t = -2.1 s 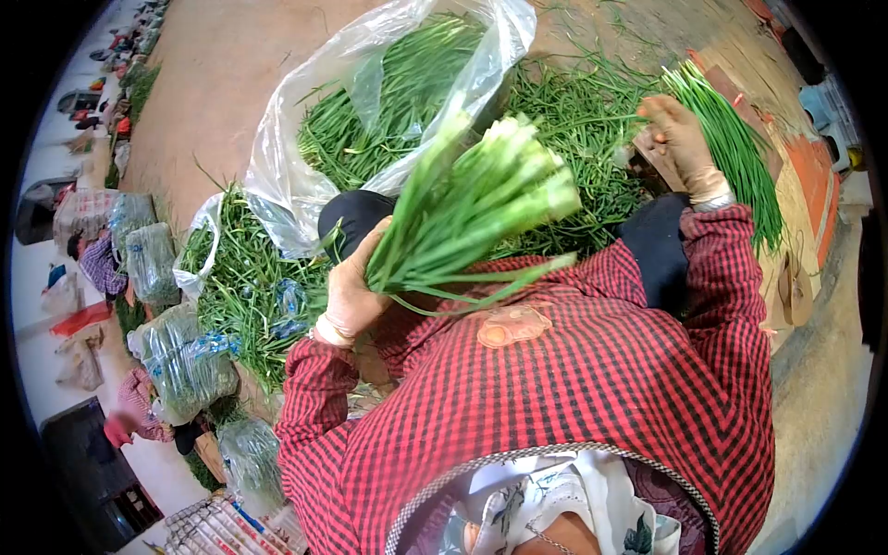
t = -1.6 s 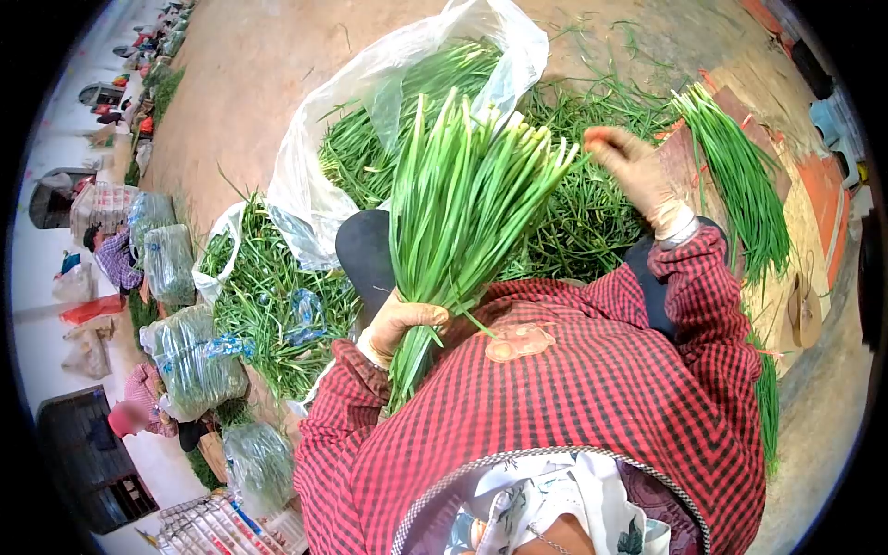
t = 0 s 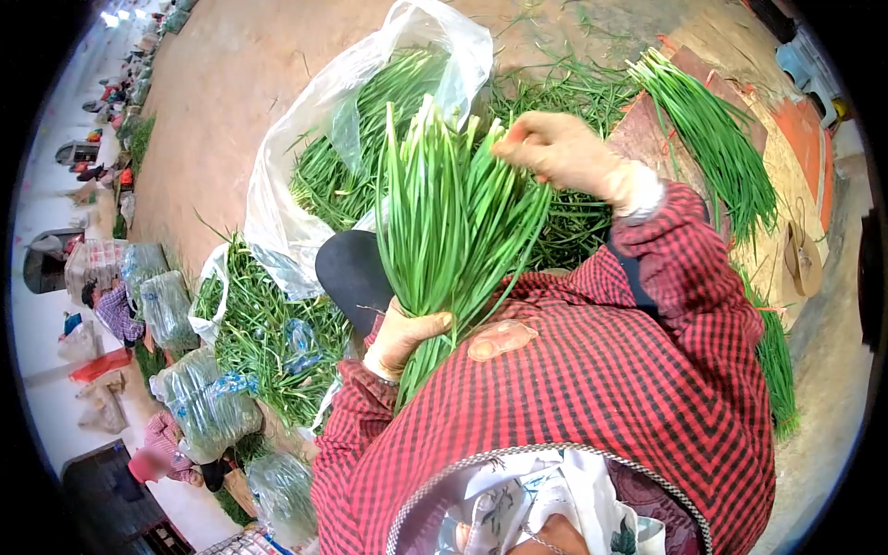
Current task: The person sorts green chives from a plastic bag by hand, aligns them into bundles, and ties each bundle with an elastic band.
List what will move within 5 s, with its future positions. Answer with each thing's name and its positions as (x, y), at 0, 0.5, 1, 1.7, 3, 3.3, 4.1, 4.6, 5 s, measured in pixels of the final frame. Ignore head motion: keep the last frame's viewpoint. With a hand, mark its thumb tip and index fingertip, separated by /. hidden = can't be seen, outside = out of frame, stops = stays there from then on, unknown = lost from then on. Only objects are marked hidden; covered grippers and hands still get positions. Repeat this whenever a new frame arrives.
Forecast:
large bunch of green chives: (444, 225) (460, 245) (465, 252) (439, 230) (443, 232) (446, 234) (434, 220) (507, 136) (518, 176)
left hand: (451, 319)/(449, 277) (447, 344)/(453, 289) (454, 348)/(458, 293) (424, 333)/(432, 292) (430, 334)/(439, 291) (436, 331)/(446, 289) (442, 313)/(446, 267) (557, 234)/(562, 226) (408, 174)/(455, 123)
right hand: (503, 143)/(520, 152) (601, 56)/(598, 61) (488, 168)/(490, 151) (556, 145)/(549, 148) (578, 121)/(569, 106) (562, 184)/(552, 177) (557, 181)/(549, 164) (527, 129)/(485, 134) (548, 183)/(509, 159)

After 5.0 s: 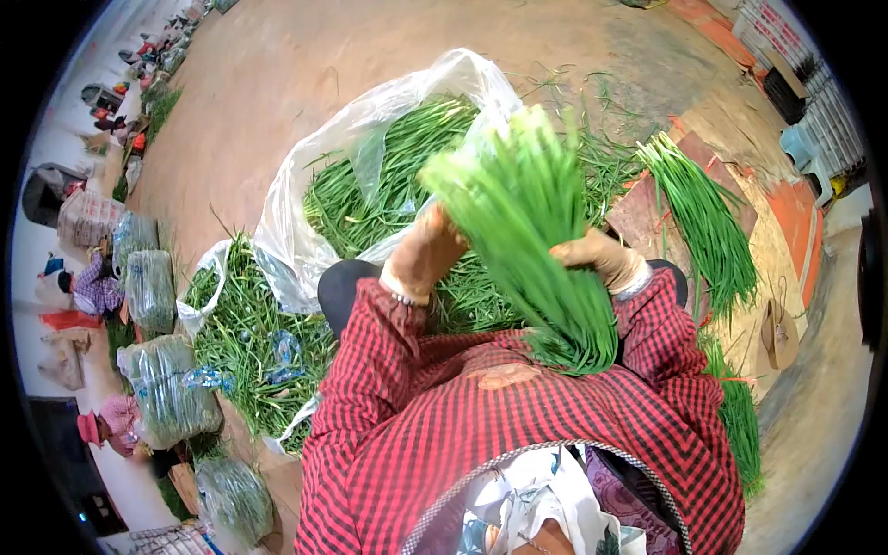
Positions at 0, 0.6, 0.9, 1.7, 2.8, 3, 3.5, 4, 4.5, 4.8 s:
large bunch of green chives: (530, 239) (493, 284) (498, 287) (421, 232) (684, 150) (746, 177) (692, 171) stops
left hand: (441, 220)/(484, 182) (432, 211)/(495, 162) (458, 214)/(504, 173) (345, 155)/(350, 121) (693, 153)/(638, 41) (721, 111)/(697, 50) (675, 208)/(672, 197) (661, 212)/(655, 207) (660, 215)/(653, 206) (651, 210)/(653, 206)
right hand: (555, 249)/(523, 222) (520, 254)/(501, 270) (512, 263)/(498, 269) (568, 262)/(569, 252) (606, 208)/(641, 93) (745, 144)/(743, 95) (683, 174)/(697, 145) (713, 152)/(706, 160) (700, 164)/(702, 163) (697, 158)/(698, 160)

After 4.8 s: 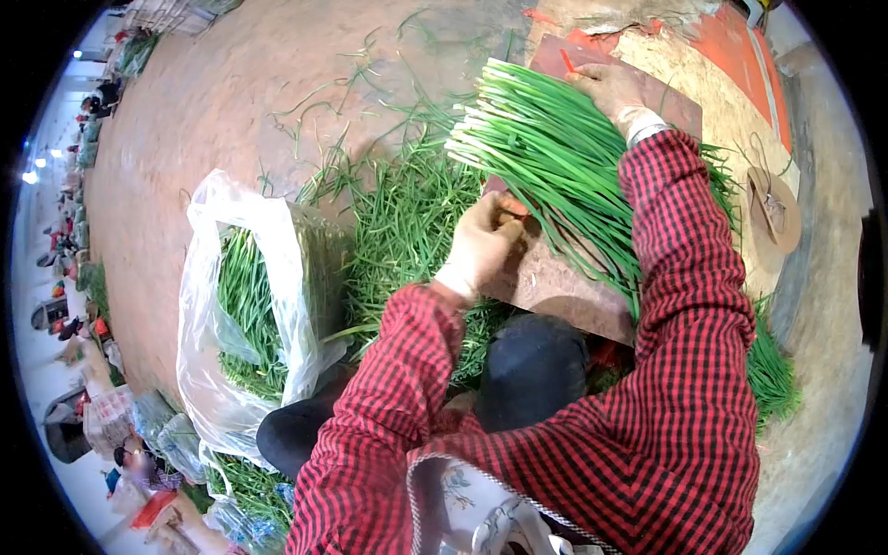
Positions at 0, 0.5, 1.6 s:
large bunch of green chives: (562, 146) (569, 159) (580, 217)
slim bunch of green chives: (558, 189) (569, 196) (572, 243)
red elastic band: (519, 208) (555, 217) (541, 209)
left hand: (517, 225)/(520, 213) (547, 230)/(550, 221) (540, 226)/(537, 224)
right hand: (569, 76)/(575, 73) (567, 77)/(566, 79) (558, 199)/(540, 181)

